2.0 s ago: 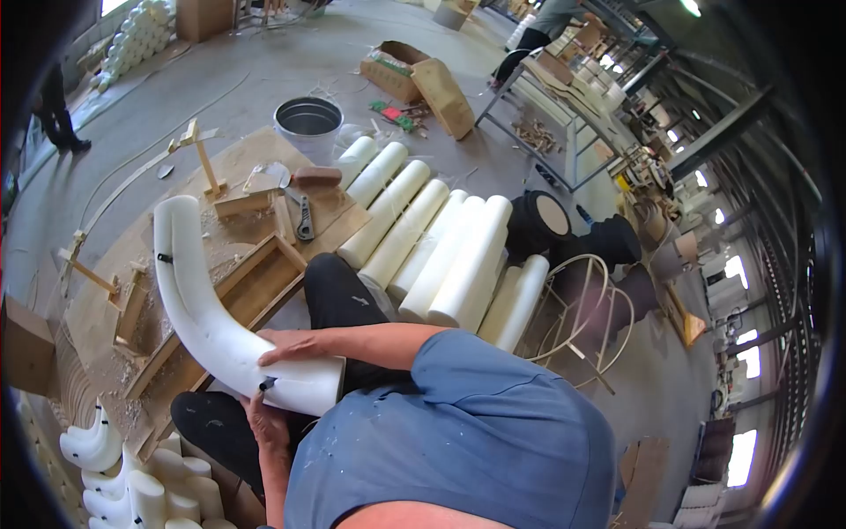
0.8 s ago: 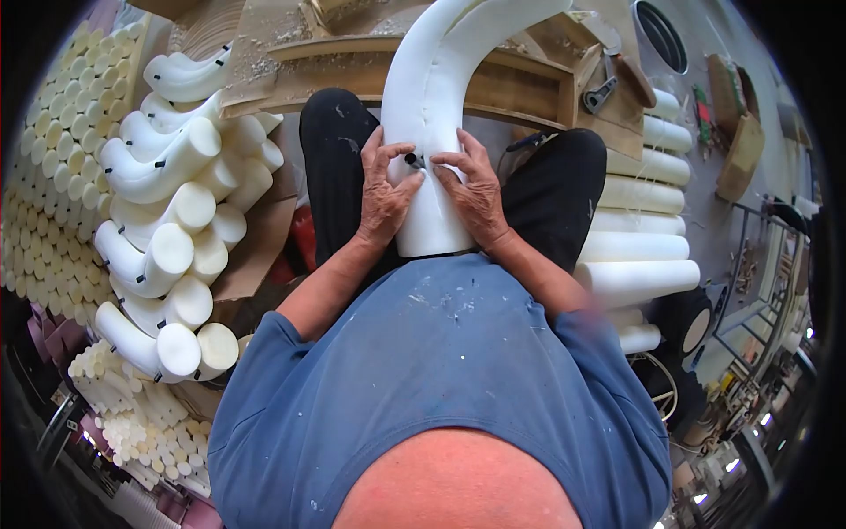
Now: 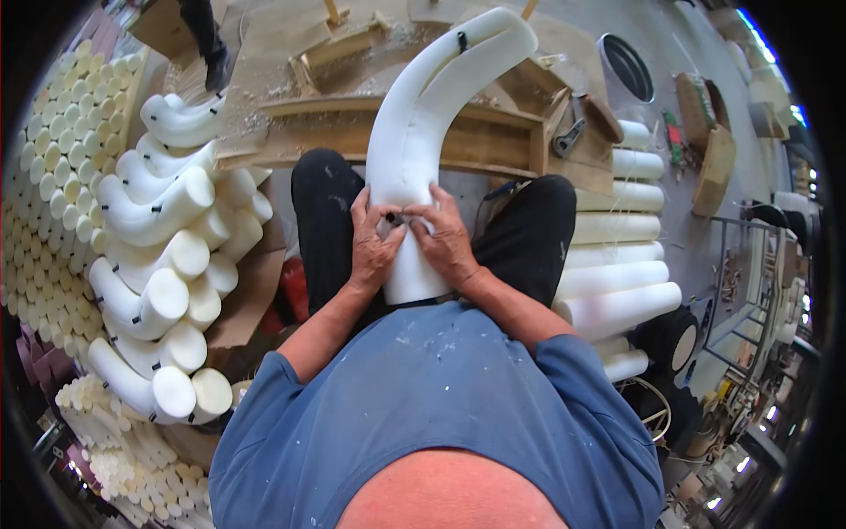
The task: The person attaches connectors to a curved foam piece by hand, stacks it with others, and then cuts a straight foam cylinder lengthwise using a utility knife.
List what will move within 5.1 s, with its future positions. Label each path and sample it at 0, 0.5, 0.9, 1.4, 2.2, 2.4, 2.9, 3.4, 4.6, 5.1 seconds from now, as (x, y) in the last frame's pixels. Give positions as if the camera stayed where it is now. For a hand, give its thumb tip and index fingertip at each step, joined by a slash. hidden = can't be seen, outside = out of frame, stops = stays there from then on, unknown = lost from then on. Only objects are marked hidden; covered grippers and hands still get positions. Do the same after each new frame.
curved white foam piece with black connectors: (412, 122) (434, 130) (432, 127) (424, 139) (419, 134) (422, 132) (458, 214) (457, 211) (449, 200) (448, 198)
left hand: (399, 230)/(397, 211) (390, 232)/(389, 199) (391, 223)/(391, 201) (396, 222)/(394, 205) (375, 173)/(392, 170) (382, 163)/(409, 166) (406, 135)/(419, 135) (415, 144)/(410, 133) (431, 123)/(425, 99) (425, 116)/(426, 94)
right hand: (415, 223)/(409, 209) (410, 216)/(406, 206) (409, 218)/(407, 210) (409, 217)/(405, 210) (439, 161)/(434, 165) (435, 147)/(427, 144) (498, 236)/(486, 207) (457, 153)/(468, 152) (453, 105)/(482, 90) (456, 110)/(469, 88)

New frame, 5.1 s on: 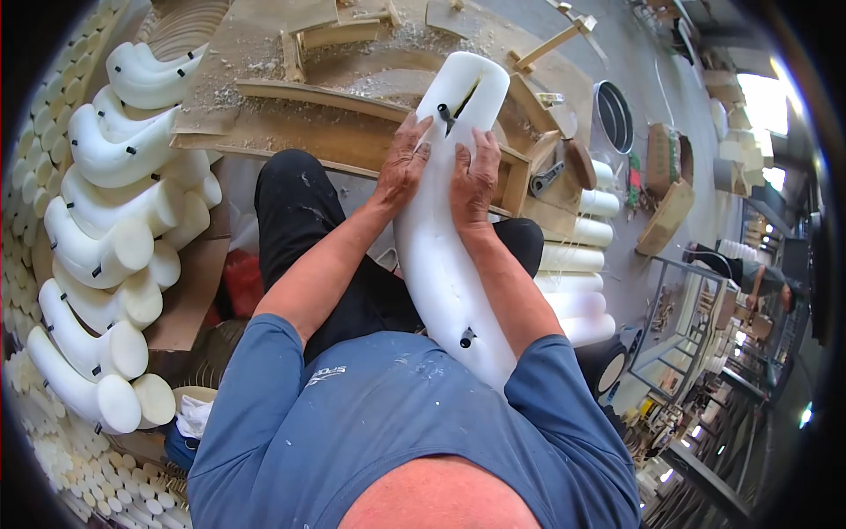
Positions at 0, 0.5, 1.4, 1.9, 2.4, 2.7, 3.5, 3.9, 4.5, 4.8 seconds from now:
curved white foam piece with black connectors: (431, 238) (430, 232) (431, 240) (432, 244) (423, 238) (432, 214) (425, 229) (446, 274) (449, 262) (445, 257)
left hand: (426, 146)/(431, 121) (432, 147)/(438, 123) (431, 152)/(436, 128) (422, 175)/(428, 147) (422, 192)/(431, 168) (418, 191)/(418, 161) (418, 187)/(415, 156) (440, 217)/(443, 186) (442, 159)/(435, 138) (450, 169)/(447, 130)
right hand: (459, 147)/(479, 127) (450, 142)/(451, 128) (442, 165)/(444, 140) (446, 196)/(448, 165) (442, 190)/(444, 166) (441, 188)/(450, 162) (439, 184)/(446, 160) (466, 206)/(467, 182) (489, 173)/(499, 161) (473, 166)/(485, 142)

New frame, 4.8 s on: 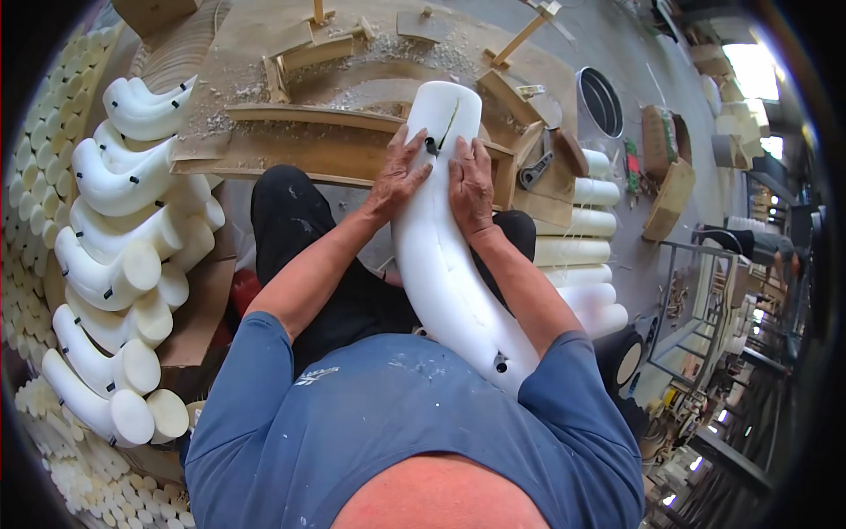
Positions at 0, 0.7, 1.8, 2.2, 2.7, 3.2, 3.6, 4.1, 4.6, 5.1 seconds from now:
curved white foam piece with black connectors: (434, 254) (432, 246) (431, 253) (431, 249) (435, 251) (433, 235) (431, 231) (439, 248) (438, 258) (431, 242)
left hand: (429, 167)/(423, 131) (424, 158)/(427, 131) (424, 155)/(430, 137) (421, 155)/(429, 140) (430, 114)/(423, 100) (437, 108)/(445, 90) (440, 110)/(445, 96) (441, 112)/(445, 90) (434, 111)/(441, 92) (438, 118)/(444, 98)
right hand: (451, 162)/(460, 138) (446, 159)/(448, 137) (445, 161)/(445, 146) (443, 159)/(442, 143) (465, 127)/(472, 126) (454, 125)/(467, 104) (452, 122)/(458, 104) stops

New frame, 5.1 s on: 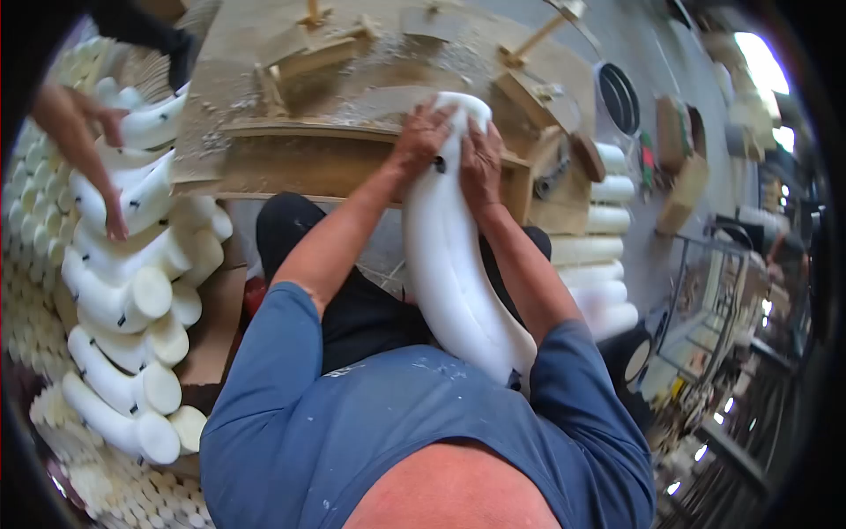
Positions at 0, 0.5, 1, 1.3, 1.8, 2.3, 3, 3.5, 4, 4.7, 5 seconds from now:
curved white foam piece with black connectors: (444, 264) (441, 259) (444, 275) (445, 277) (432, 282) (430, 276) (424, 268) (422, 267) (433, 278) (403, 271) (399, 268)
left hand: (449, 130)/(455, 108) (449, 128)/(455, 109) (425, 153)/(431, 128) (422, 159)/(430, 131) (414, 179)/(414, 154) (412, 177)/(418, 156) (402, 172)/(408, 152) (406, 178)/(408, 160) (408, 205)/(382, 175) (374, 176)/(338, 151) (374, 176)/(334, 155)
right hand: (464, 138)/(470, 117) (458, 146)/(462, 125) (448, 168)/(457, 142) (457, 172)/(465, 145) (441, 173)/(455, 146) (431, 171)/(443, 147) (427, 170)/(443, 147) (429, 172)/(434, 168) (444, 191)/(430, 193) (398, 172)/(411, 168) (393, 169)/(412, 164)

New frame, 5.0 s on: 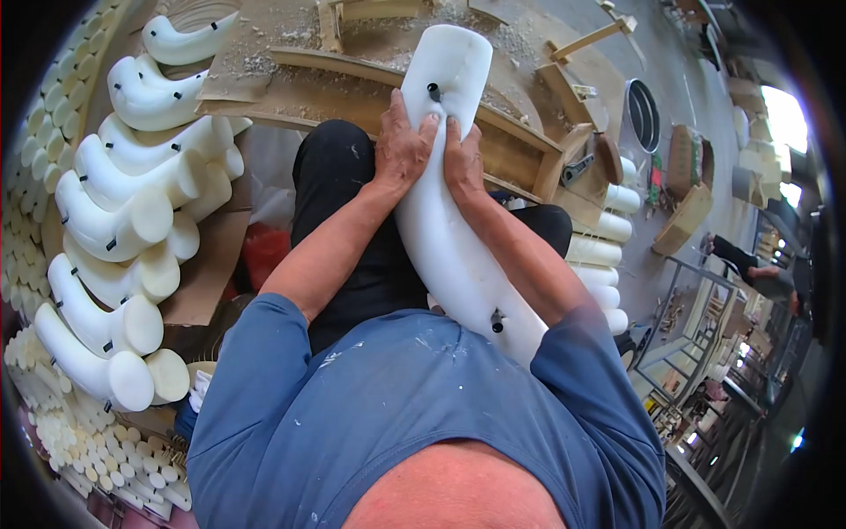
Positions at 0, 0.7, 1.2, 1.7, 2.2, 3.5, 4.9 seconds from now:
curved white foam piece with black connectors: (436, 218) (452, 192) (448, 193) (449, 193) (453, 161) (447, 136) (467, 148)
left hand: (434, 120)/(393, 94) (442, 125)/(430, 111) (434, 131)/(405, 113) (428, 121)/(413, 103) (431, 135)/(412, 120) (423, 154)/(400, 135) (417, 253)/(430, 218)
right hand: (450, 120)/(463, 123) (476, 117)/(481, 120) (460, 144)/(471, 143) (470, 142)/(475, 144) (466, 144)/(473, 141) (467, 163)/(461, 154) (460, 201)/(467, 176)

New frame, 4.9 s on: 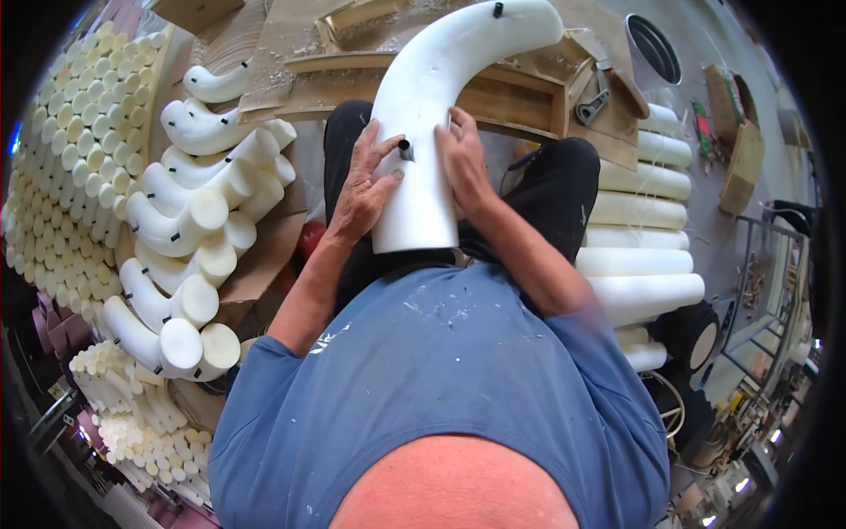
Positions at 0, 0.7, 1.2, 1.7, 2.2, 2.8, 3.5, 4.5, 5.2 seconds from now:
curved white foam piece with black connectors: (423, 77) (426, 75) (412, 85) (414, 70) (421, 65) (440, 65) (419, 89) (437, 67) (451, 121)
left hand: (397, 171)/(402, 139) (408, 166)/(406, 140) (403, 166)/(407, 142) (388, 153)/(389, 129) (397, 158)/(396, 135) (404, 156)/(405, 139) (408, 191)/(383, 153) (410, 90)/(390, 74) (424, 93)/(413, 90)
right hand: (439, 127)/(450, 111) (432, 161)/(432, 148) (419, 164)/(415, 149) (430, 155)/(426, 141) (426, 154)/(426, 134) (411, 152)/(413, 145) (447, 165)/(458, 149) (458, 94)/(433, 104) (474, 125)/(460, 102)

